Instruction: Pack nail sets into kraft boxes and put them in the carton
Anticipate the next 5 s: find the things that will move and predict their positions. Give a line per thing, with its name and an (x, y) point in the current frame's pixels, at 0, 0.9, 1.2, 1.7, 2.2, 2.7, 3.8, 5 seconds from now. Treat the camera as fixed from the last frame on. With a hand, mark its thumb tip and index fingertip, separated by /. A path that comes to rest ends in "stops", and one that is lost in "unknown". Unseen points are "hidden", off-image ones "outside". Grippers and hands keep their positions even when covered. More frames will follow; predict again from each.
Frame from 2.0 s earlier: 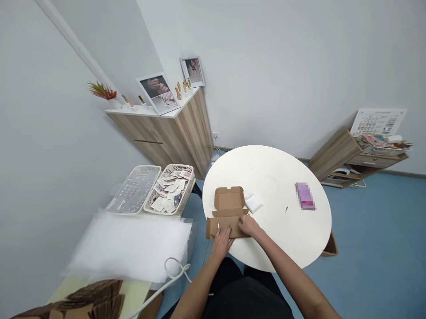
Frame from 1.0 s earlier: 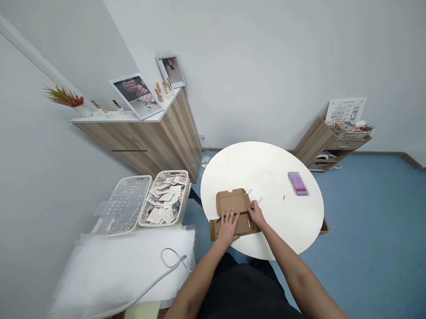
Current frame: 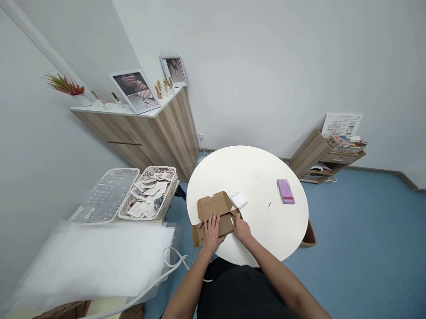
kraft cardboard mailer box: (216, 218) (215, 216) (215, 217) (214, 216) (217, 208) (219, 208) (221, 207) (222, 206)
left hand: (223, 233)/(220, 214) (222, 236)/(218, 214) (223, 236)/(217, 214) (222, 237)/(217, 213) (222, 229)/(222, 206) (207, 220)/(205, 212) (209, 214)/(210, 215) (212, 215)/(210, 218)

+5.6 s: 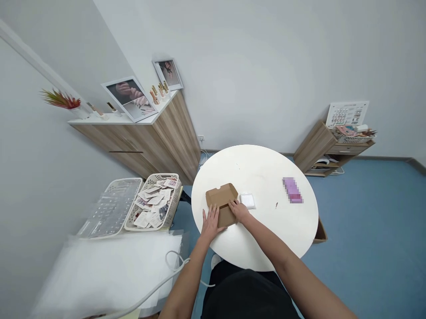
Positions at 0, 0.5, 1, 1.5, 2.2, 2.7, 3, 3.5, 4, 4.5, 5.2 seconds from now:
kraft cardboard mailer box: (223, 206) (222, 205) (234, 205) (259, 208) (262, 209) (265, 211) (267, 216) (269, 224) (267, 225) (269, 225) (267, 218)
white foam-wrapped nail set: (248, 201) (245, 202) (256, 200) (261, 218) (264, 218) (264, 218) (264, 218) (266, 226) hidden hidden hidden
left hand: (224, 225)/(220, 207) (224, 224)/(217, 205) (235, 225)/(229, 205) (259, 229)/(255, 207) (246, 199)/(242, 196) (253, 201)/(248, 193) (255, 210)/(254, 205) (256, 226)/(256, 214) (255, 241)/(257, 223) (257, 238)/(254, 227) (256, 214)/(254, 217)
right hand: (233, 222)/(226, 203) (245, 203)/(245, 192) (256, 198)/(259, 198) (264, 217)/(268, 215) (275, 193)/(275, 191) (274, 197)/(273, 192) (279, 204)/(276, 201) (287, 222)/(281, 220) (289, 239)/(279, 221) (289, 239)/(283, 226) (281, 213)/(278, 213)

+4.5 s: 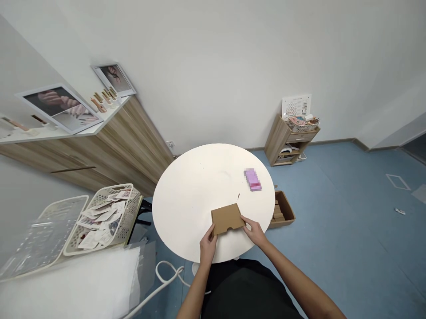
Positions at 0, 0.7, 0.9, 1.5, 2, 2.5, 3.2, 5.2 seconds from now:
kraft cardboard mailer box: (228, 218) (223, 212) (223, 212) (222, 213) (223, 223) (245, 255) (326, 232) (295, 212)
left hand: (216, 233)/(214, 223) (210, 210)/(210, 213) (209, 209)/(210, 212) (209, 218)/(210, 209) (210, 240)/(213, 224) (235, 256)/(240, 244) (314, 238)/(308, 227) (294, 213)/(293, 213)
right hand: (244, 226)/(239, 215) (236, 204)/(234, 204) (235, 203)/(235, 205) (238, 212)/(232, 205) (238, 236)/(231, 226) (256, 266)/(251, 251) (343, 238)/(335, 228) (295, 203)/(292, 205)

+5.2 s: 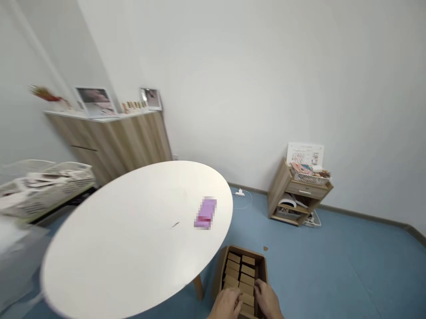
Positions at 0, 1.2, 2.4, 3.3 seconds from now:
left hand: (236, 303)/(238, 304) outside outside outside
right hand: (257, 285)/(253, 288) outside outside outside

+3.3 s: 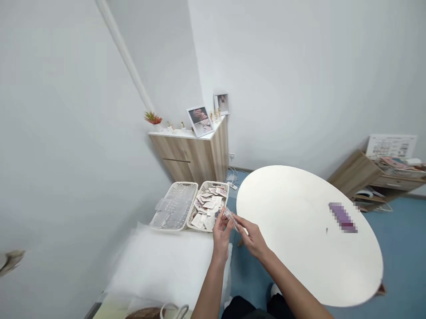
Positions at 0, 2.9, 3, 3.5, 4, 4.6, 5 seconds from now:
small clear plastic case: (230, 217) (295, 223) (295, 223) (295, 223) (301, 222) (296, 225) (303, 229)
card of dark press-on nails: hidden (216, 210) (220, 207) (289, 227) (295, 230) (284, 227) (298, 233)
right hand: (239, 226)/(232, 215) (220, 213)/(218, 216) (223, 210)/(222, 213) (288, 220)/(288, 221) (302, 223)/(300, 224) (305, 233)/(303, 229) (311, 225)/(304, 222)

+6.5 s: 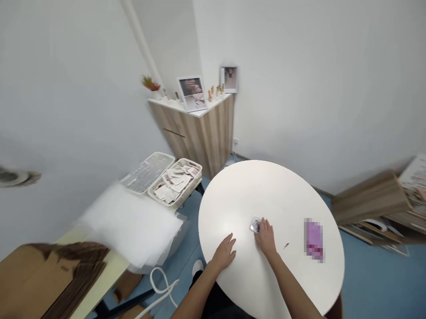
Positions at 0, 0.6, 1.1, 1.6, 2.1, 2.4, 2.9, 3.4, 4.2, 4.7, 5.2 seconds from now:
small clear plastic case: (256, 225) (258, 226) (258, 226) (258, 226) (258, 226) (258, 226) (258, 226) (257, 222) (242, 240) (243, 235) (243, 236)
translucent white foam sheet: hidden (125, 229) (113, 232) (118, 230) (206, 236) (224, 235) (236, 227) (234, 231) (242, 230) (244, 227) (246, 226)
left hand: (232, 252)/(235, 239) (145, 252)/(148, 243) (126, 250)/(133, 244) (140, 257)/(151, 251) (200, 253)/(207, 254) (213, 246)/(218, 249) (211, 234)/(218, 234) (213, 250)/(222, 237) (227, 256)/(233, 251) (230, 254)/(233, 256) (232, 233)/(233, 235)
right hand: (257, 233)/(256, 224) (189, 234)/(187, 226) (147, 245)/(139, 236) (174, 232)/(164, 226) (234, 250)/(227, 236) (241, 260)/(239, 248) (247, 245)/(247, 238) (256, 227)/(259, 216) (243, 249)/(241, 232) (242, 245)/(243, 229) (257, 240)/(256, 242)

